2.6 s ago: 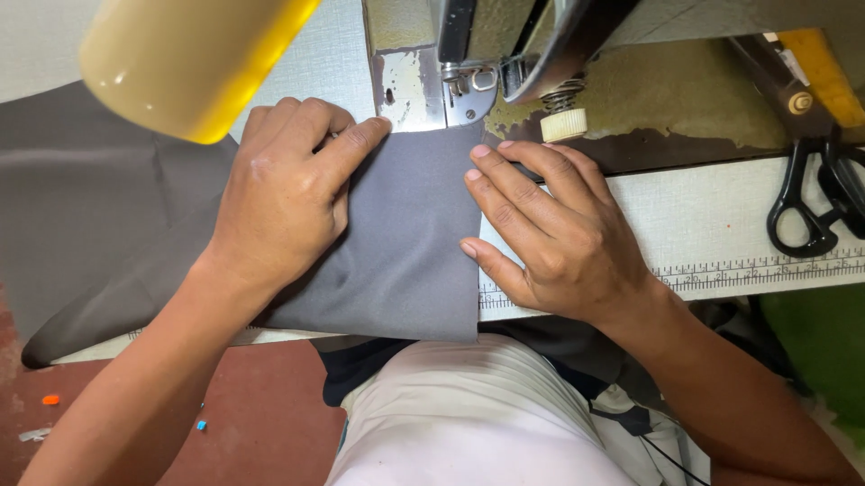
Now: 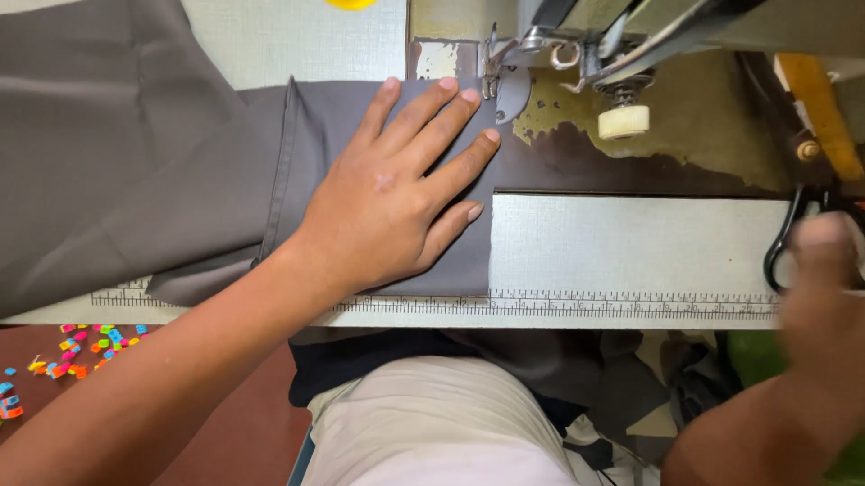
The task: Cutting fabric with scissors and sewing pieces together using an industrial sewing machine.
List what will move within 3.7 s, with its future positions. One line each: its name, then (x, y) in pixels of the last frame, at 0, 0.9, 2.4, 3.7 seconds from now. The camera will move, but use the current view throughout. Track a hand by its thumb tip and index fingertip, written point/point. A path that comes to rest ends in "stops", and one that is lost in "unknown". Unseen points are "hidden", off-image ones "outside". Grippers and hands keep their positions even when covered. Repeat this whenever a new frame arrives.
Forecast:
gray fabric piece: (270, 182) (295, 180) (220, 71) (254, 101)
left hand: (478, 208)/(492, 142) (480, 197)/(480, 138) (479, 98)/(496, 7) (484, 162)/(450, 106)
right hand: (761, 236)/(795, 171) (504, 373)/(505, 291) (506, 287)/(511, 215) (502, 279)/(484, 197)

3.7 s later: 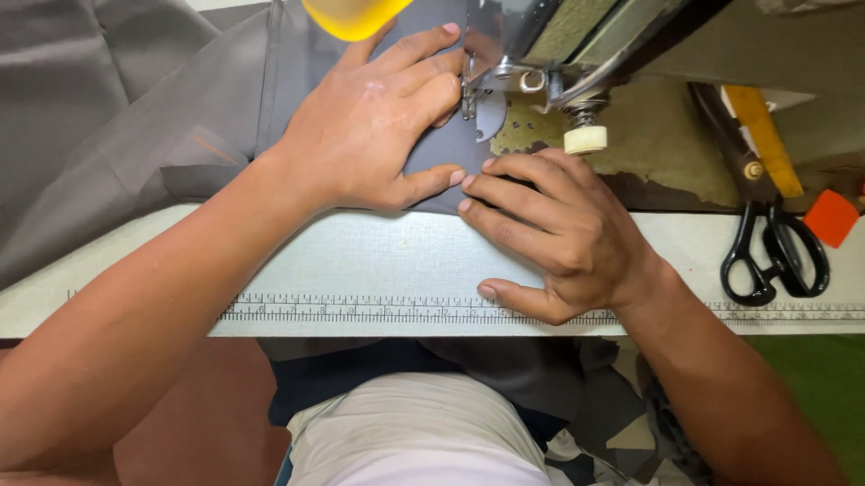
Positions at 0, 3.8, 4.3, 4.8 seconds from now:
gray fabric piece: (243, 115) outside (13, 102) (57, 291)
left hand: (463, 176)/(431, 123) (441, 78)/outside (224, 44)/outside (278, 229)/(192, 133)

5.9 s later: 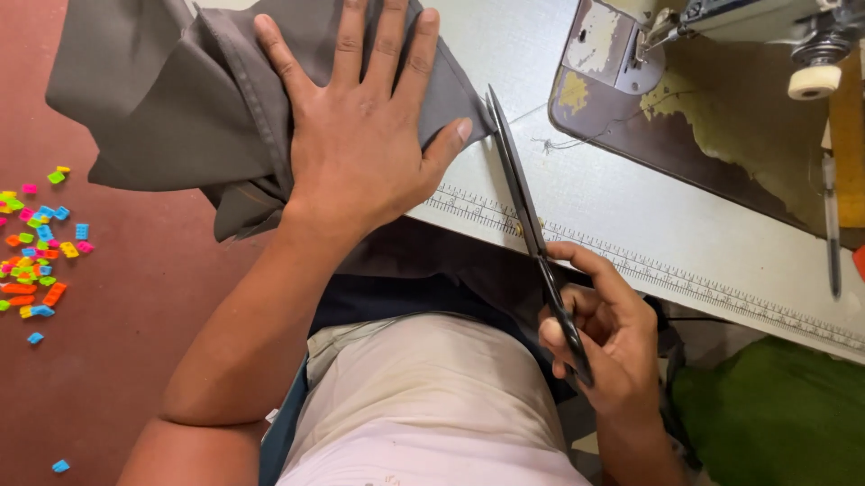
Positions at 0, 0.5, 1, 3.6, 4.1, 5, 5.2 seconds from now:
gray fabric piece: (257, 108) (252, 108) (259, 117) (616, 320) (649, 484) outside outside
black tailor's scissors: (537, 243) (542, 248) (791, 197) outside stops
left hand: (474, 118)/(433, 7) (472, 118)/(429, 5) (426, 92)/outside (723, 464)/(721, 481) (659, 481)/(619, 392) (682, 456)/(666, 437) outside/(645, 446)
right hand: (545, 320)/(548, 251) (541, 318)/(563, 252) (745, 257)/(785, 216) (777, 291)/(764, 256) (717, 402)/(730, 369) (747, 434)/(747, 378) outside/(726, 414)

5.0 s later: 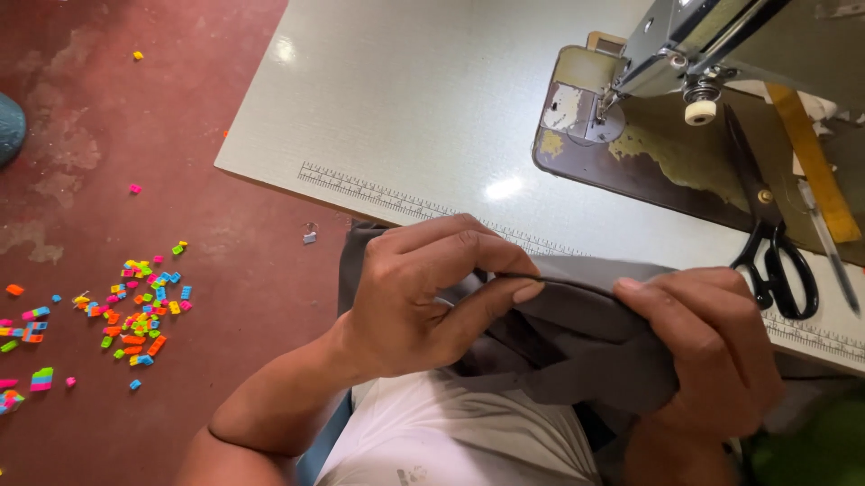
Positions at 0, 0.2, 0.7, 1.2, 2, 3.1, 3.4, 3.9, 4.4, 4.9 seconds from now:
gray fabric piece: (554, 344) (550, 356) (548, 360) (528, 357) (517, 339) (500, 346) (499, 347) (479, 348) (479, 349) (483, 343)
left hand: (533, 278)/(527, 272) (538, 304)/(517, 281) (500, 313)/(493, 296) (461, 289)/(449, 267) (539, 283)/(535, 264) (543, 298)/(529, 284) (539, 311)/(524, 294) (532, 317)/(523, 298) (529, 308)/(501, 294) (518, 296)/(504, 282)
right hand: (623, 312)/(627, 280) (574, 347)/(606, 298) (663, 357)/(667, 355) (696, 404)/(705, 409) (548, 374)/(573, 261) (532, 305)/(547, 290) (532, 307)/(540, 295) (530, 316)/(539, 307) (531, 311)/(543, 298) (536, 300)/(537, 289)

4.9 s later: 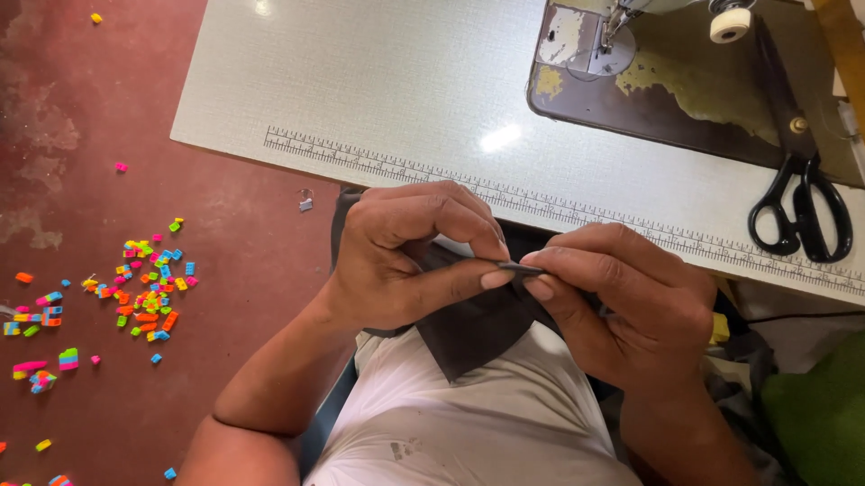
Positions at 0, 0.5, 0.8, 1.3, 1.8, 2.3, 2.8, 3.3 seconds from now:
gray fabric piece: (473, 324) (486, 285) (500, 218) (547, 175) (494, 147) (491, 99) (489, 100) (486, 105)
left hand: (511, 270)/(494, 254) (450, 228)/(451, 216) (612, 69)/(605, 67) (567, 83)/outside (561, 135)/(592, 84) (561, 102)/(596, 59) (560, 100)/(606, 54) (554, 102)/(601, 61)
right hand: (532, 272)/(533, 258) (518, 282)/(511, 254) (587, 151)/(592, 120) (629, 127)/(615, 105) (609, 116)/(612, 82) (610, 87)/(619, 54) (611, 84)/(618, 48) (608, 93)/(618, 59)

